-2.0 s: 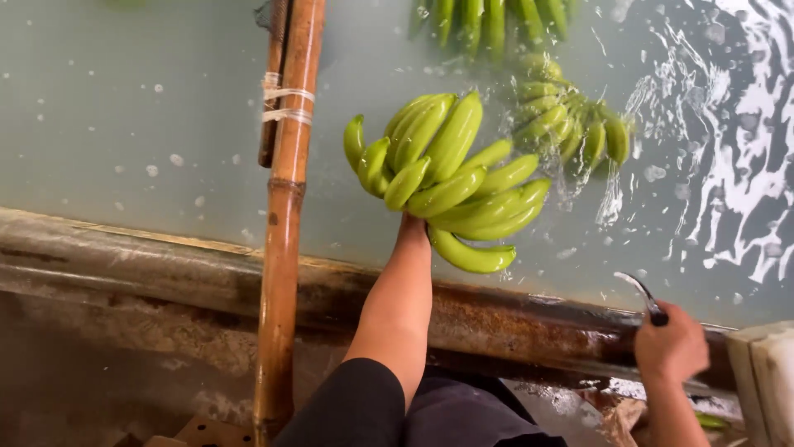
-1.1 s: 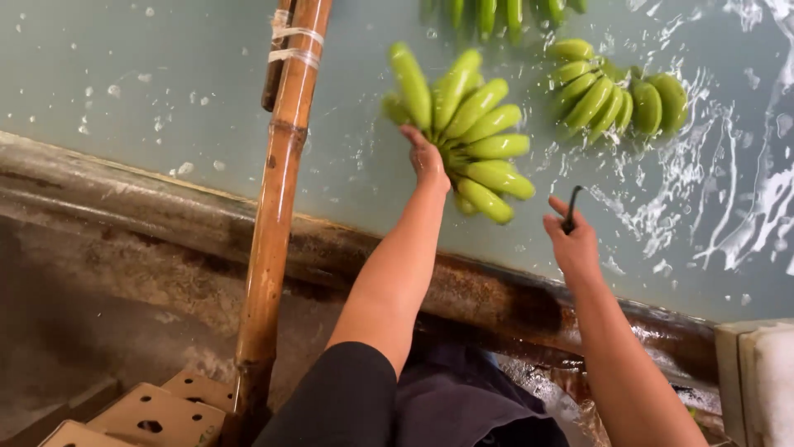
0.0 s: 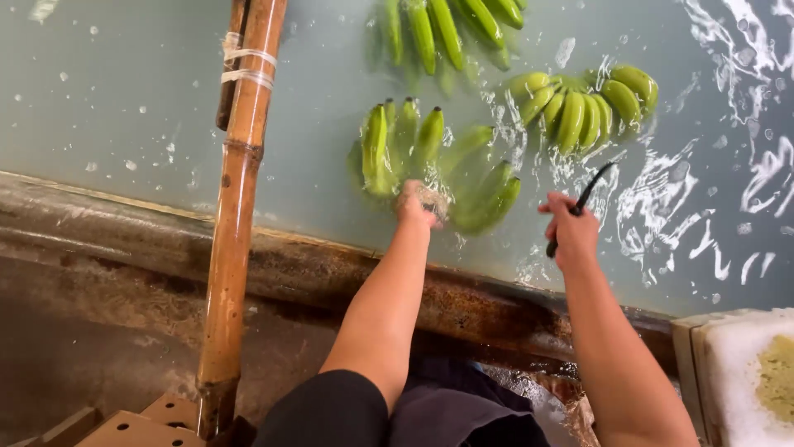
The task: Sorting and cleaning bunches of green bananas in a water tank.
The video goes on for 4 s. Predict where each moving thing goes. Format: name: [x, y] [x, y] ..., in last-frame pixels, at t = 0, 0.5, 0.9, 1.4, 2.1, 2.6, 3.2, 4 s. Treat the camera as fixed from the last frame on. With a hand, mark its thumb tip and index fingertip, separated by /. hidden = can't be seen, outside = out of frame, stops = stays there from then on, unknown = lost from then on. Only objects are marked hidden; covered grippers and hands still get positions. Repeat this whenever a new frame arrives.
bunch of green bananas: [434, 164] [446, 164] [444, 167] [445, 164] [450, 153] [442, 149] [435, 143] [441, 142]
curved black-handled knife: [578, 207] [572, 139] [557, 125] [514, 110] [555, 80] [524, 97] [512, 164] [501, 225]
left hand: [417, 180]/[420, 183] [422, 183]/[430, 184] [426, 183]/[439, 190] [430, 180]/[439, 181] [432, 178]/[440, 176] [422, 165]/[432, 164] [415, 164]/[423, 163] [422, 165]/[422, 168]
right hand: [550, 200]/[549, 201] [538, 161]/[545, 149] [529, 142]/[535, 137] [493, 158]/[508, 113] [513, 87]/[526, 88] [529, 84]/[510, 83] [467, 201]/[445, 171] [461, 200]/[441, 171]

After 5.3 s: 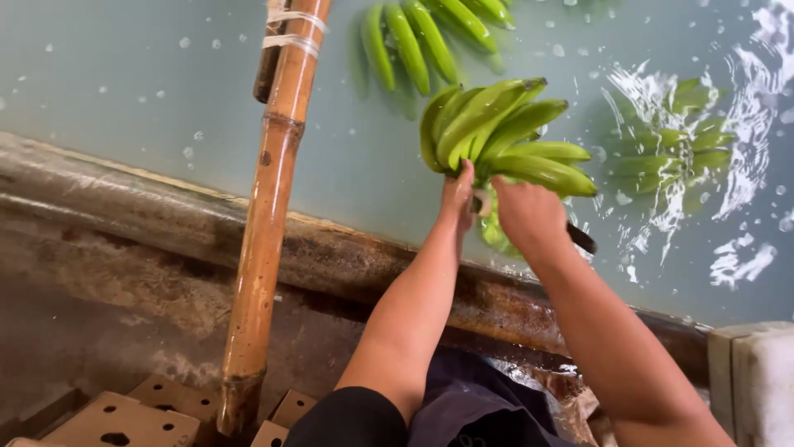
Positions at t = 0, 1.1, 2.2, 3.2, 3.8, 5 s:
bunch of green bananas: [499, 139] [415, 154] outside stops
bunch of green bananas: [432, 40] [432, 40] [432, 40] [432, 40] [457, 86] [441, 114]
curved black-handled knife: [564, 227] [734, 287] [628, 432] [610, 257] [612, 253] [543, 354]
left hand: [464, 157]/[463, 154] [372, 184]/[386, 190] [417, 86]/[405, 73] [447, 113]/[445, 114] [445, 58]/[424, 76] [378, 107]/[414, 106]
right hand: [507, 196]/[497, 181] [680, 261]/[694, 247] [597, 427]/[608, 412] [602, 271]/[601, 257] [603, 266]/[604, 253] [509, 359]/[493, 328]

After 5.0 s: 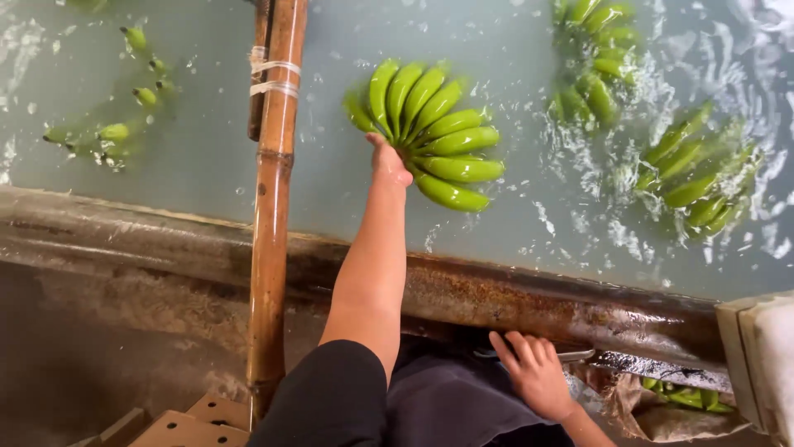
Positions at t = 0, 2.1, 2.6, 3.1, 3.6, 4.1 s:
bunch of green bananas: [428, 130] [450, 142] [443, 134] [427, 144] [432, 117] [428, 109]
curved black-handled knife: [546, 356] [511, 330] stops
left hand: [366, 136]/[402, 128] [434, 167]/[425, 164] [430, 165]/[427, 172] [415, 165]/[419, 178] [424, 156]/[429, 150] [427, 149]/[431, 151]

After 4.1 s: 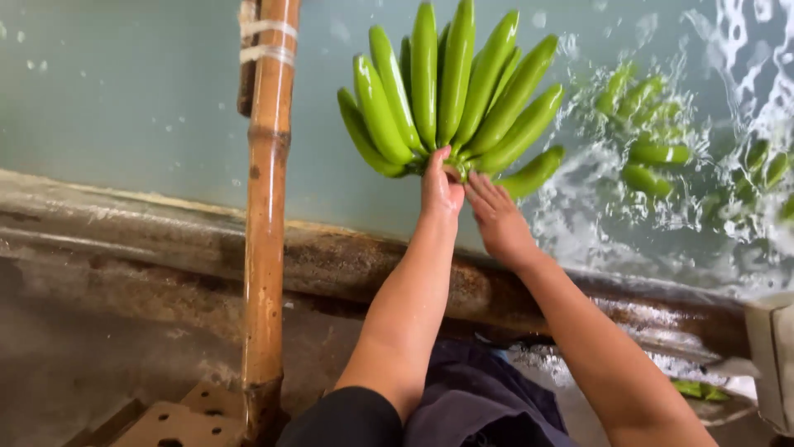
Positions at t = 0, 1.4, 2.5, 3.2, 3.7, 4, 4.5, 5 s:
bunch of green bananas: [452, 102] [529, 142] [474, 130] [478, 129] [443, 148] [455, 130] [441, 118] [438, 131]
left hand: [448, 146]/[451, 147] [488, 164]/[486, 158] [479, 184]/[479, 189] [437, 129]/[434, 123] [359, 146]/[390, 147] [378, 151]/[400, 141] [380, 150]/[405, 132] [361, 172]/[398, 138]
right hand: [487, 209]/[481, 178] [591, 173]/[589, 152] [569, 224]/[566, 226] [563, 240]/[568, 238] [541, 115]/[539, 94] [498, 235]/[504, 214] [519, 205]/[544, 165] [541, 207]/[565, 171]

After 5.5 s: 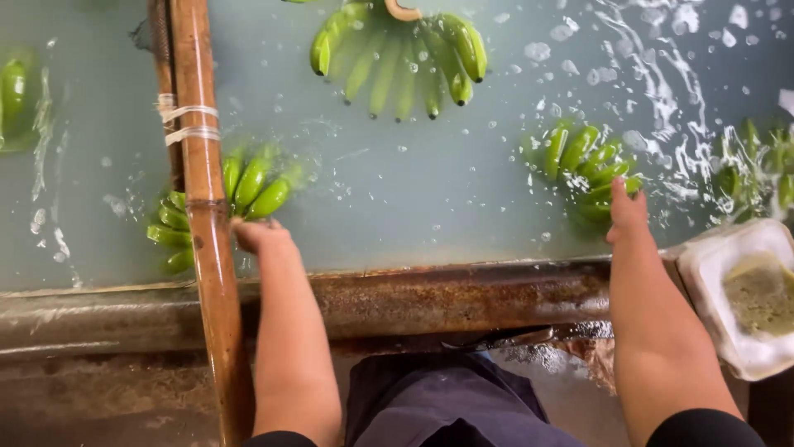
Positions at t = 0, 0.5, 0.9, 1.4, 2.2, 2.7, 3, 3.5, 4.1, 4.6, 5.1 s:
bunch of green bananas: [233, 201] [172, 188] stops
bunch of green bananas: [586, 169] [553, 152] [539, 141] [485, 164] [473, 174] [438, 177] [427, 183] [419, 177] [410, 165] [416, 166] [405, 182]
curved black-handled knife: [502, 338] [502, 338] [502, 338] [502, 338] [502, 338] [502, 338] [513, 345] [471, 195] [446, 167] [447, 171] [515, 193]
left hand: [235, 219]/[242, 209] [403, 118]/[396, 131] [403, 126]/[393, 129] [422, 169]/[431, 175] [408, 158]/[424, 158] [395, 160]/[406, 164] [408, 171]/[405, 168] [422, 185]/[408, 178] [424, 183]/[407, 176] [414, 193]/[401, 180] [384, 177]/[374, 189]
right hand: [616, 177]/[634, 186] [573, 193]/[583, 196] [547, 182]/[562, 190] [531, 323]/[522, 309] [555, 176]/[548, 191] [524, 368]/[513, 347] [522, 357]/[523, 341] [476, 207]/[467, 199] [450, 176]/[443, 157] [462, 174]/[449, 164] [443, 203]/[452, 172]

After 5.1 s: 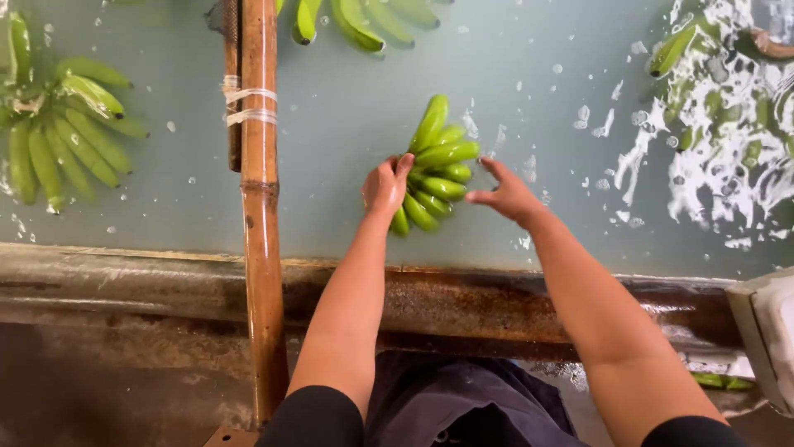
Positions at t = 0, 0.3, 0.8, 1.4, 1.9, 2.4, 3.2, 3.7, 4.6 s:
bunch of green bananas: [432, 165] [422, 158] [443, 143] [389, 139] [352, 169] [377, 176] [433, 165] [431, 179] [449, 160]
curved black-handled knife: [560, 194] [616, 219] [725, 268] outside [667, 380] [533, 340] [549, 334] stops
single green banana: hidden [484, 178] [710, 226] [716, 420] hidden hidden hidden hidden hidden
left hand: [412, 157]/[402, 169] [386, 149]/[395, 158] [449, 187]/[446, 188] [394, 158]/[389, 165] [359, 181]/[358, 188] [381, 185]/[394, 177] [427, 180]/[425, 176] [423, 186]/[417, 187] [433, 174]/[422, 165]
right hand: [471, 191]/[485, 159] [491, 202]/[499, 179] [739, 231]/[713, 211] [713, 407]/[718, 418] [668, 401]/[666, 368] [552, 357]/[534, 336] [784, 297]/[781, 294] outside/[792, 280] [524, 239]/[523, 242]

